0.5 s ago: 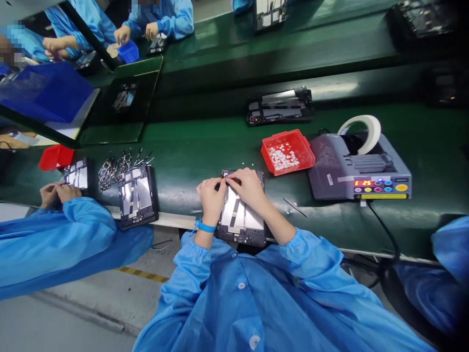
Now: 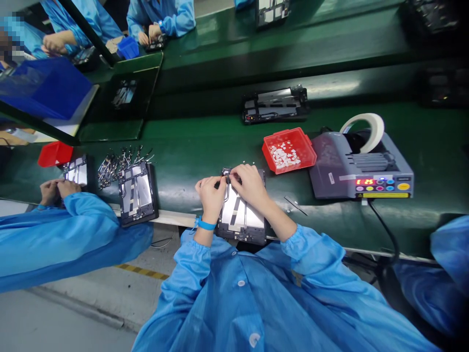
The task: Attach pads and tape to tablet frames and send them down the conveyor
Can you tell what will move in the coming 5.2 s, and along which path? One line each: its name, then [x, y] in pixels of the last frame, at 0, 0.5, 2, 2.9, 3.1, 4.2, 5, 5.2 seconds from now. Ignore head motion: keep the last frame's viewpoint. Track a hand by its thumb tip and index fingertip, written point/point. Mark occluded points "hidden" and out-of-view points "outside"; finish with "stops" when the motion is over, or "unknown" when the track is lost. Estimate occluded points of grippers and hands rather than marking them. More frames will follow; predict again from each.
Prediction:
right hand: [230, 175]/[228, 179] [227, 177]/[228, 182] [225, 176]/[226, 179] [230, 171]/[230, 177] [261, 152]/[258, 154] [232, 175]/[237, 180] stops

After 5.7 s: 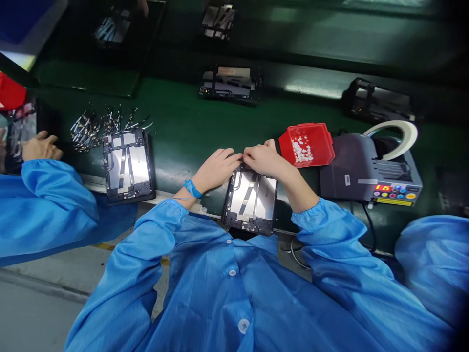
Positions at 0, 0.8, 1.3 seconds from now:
right hand: [247, 155]/[248, 164] [343, 197]/[326, 206] [396, 211]/[399, 224]

